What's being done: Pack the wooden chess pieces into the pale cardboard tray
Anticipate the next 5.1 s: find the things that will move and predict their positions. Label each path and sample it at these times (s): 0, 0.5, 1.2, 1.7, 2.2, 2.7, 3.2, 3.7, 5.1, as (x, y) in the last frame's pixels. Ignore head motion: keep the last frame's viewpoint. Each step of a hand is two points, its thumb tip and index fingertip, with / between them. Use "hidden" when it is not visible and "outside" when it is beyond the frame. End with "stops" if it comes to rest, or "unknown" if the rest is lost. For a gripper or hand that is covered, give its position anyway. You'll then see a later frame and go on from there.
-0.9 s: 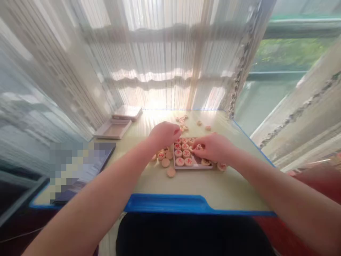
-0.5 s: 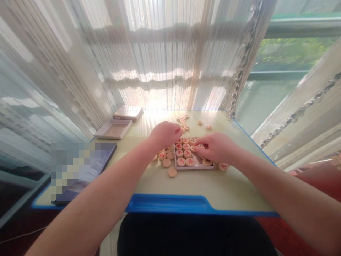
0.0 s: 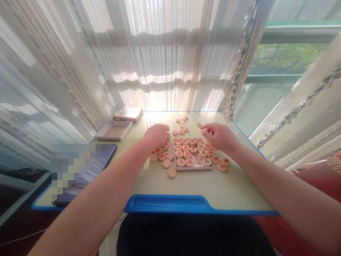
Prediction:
round wooden chess piece with dark character: (175, 132) (172, 133) (170, 132) (184, 128) (192, 133) (195, 136) (193, 146) (194, 146) (200, 147)
left hand: (167, 133)/(167, 132) (171, 131)/(172, 132) (172, 133)/(171, 134) (185, 129)/(188, 127) (193, 133)/(194, 132) (191, 135)/(192, 129) (187, 132)/(188, 129) (186, 134)/(187, 125) (174, 132)/(177, 133)
right hand: (203, 132)/(201, 130) (201, 132)/(201, 130) (203, 130)/(202, 132) (199, 134)/(196, 127) (196, 139)/(192, 136) (196, 140)/(192, 134) (194, 149)/(189, 141) (193, 150)/(190, 148) (200, 129)/(200, 122)

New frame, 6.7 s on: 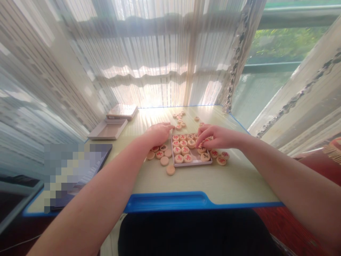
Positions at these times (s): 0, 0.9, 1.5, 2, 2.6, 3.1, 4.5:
round wooden chess piece with dark character: hidden hidden hidden (179, 126) (173, 127) (178, 120) (195, 155)
left hand: (169, 130)/(174, 127) (169, 130)/(174, 127) (179, 126)/(181, 124) (181, 120)/(183, 125) (175, 127)/(176, 126) (180, 121)/(177, 120) (181, 122)/(180, 125)
right hand: (205, 143)/(196, 148) (204, 143)/(197, 147) (197, 128)/(193, 124) (198, 126)/(195, 126) (197, 127)/(195, 126) (196, 129)/(191, 121) (196, 160)/(196, 155)

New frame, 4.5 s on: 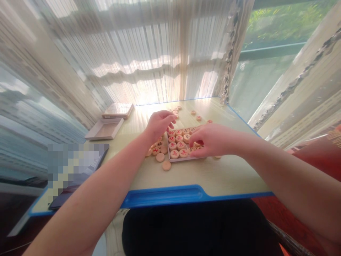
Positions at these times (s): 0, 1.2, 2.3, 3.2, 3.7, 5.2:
left hand: (176, 117)/(176, 120) (180, 114)/(178, 122) (180, 114)/(177, 123) (181, 117)/(176, 126) stops
right hand: (192, 154)/(193, 149) (192, 155)/(190, 153) (194, 150)/(189, 151) (192, 149)/(192, 151) (191, 149)/(192, 152) (184, 144)/(182, 145)

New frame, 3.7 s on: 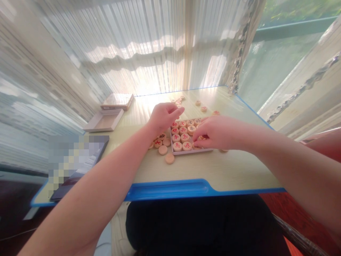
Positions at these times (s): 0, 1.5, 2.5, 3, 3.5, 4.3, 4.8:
round wooden chess piece with dark character: hidden hidden hidden hidden (175, 114) (183, 111) (190, 113)
left hand: (184, 109)/(178, 119) (180, 108)/(177, 118) (179, 107)/(181, 109) (181, 110)/(181, 114) (177, 114)/(179, 114) (185, 113)/(185, 104) (189, 114)/(190, 103)
right hand: (196, 142)/(196, 145) (188, 137)/(186, 138) (191, 114)/(199, 123) (189, 116)/(198, 126) (191, 116)/(195, 123) (190, 121)/(185, 112) (191, 119)/(188, 110)

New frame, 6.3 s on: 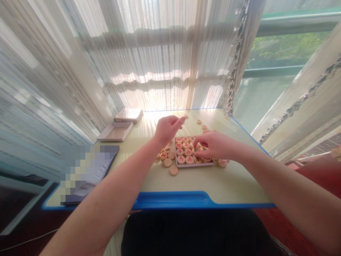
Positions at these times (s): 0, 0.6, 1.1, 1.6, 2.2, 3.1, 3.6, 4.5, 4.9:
left hand: (186, 117)/(183, 127) (185, 120)/(183, 129) (185, 123)/(182, 132) (185, 125)/(182, 133) (185, 127)/(177, 135) (182, 124)/(180, 131) (177, 125)/(176, 124) (171, 129)/(170, 125) (171, 129)/(170, 126)
right hand: (196, 153)/(195, 149) (197, 154)/(197, 150) (199, 154)/(197, 156) (199, 151)/(199, 156) (198, 151)/(198, 152) (195, 142)/(197, 146) (203, 127)/(200, 130) (205, 125)/(203, 123) (199, 126)/(198, 123)

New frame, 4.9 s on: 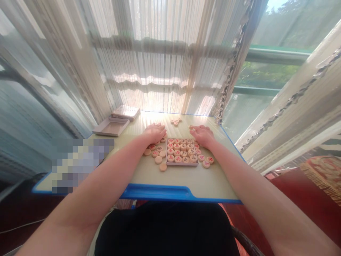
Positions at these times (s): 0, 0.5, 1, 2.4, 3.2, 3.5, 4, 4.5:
right hand: (191, 130)/(191, 127) (197, 133)/(198, 133) (198, 132)/(195, 131) (186, 152)/(182, 153) (186, 154)/(179, 150) (185, 153)/(180, 150) (185, 154)/(180, 153) (185, 153)/(182, 150)

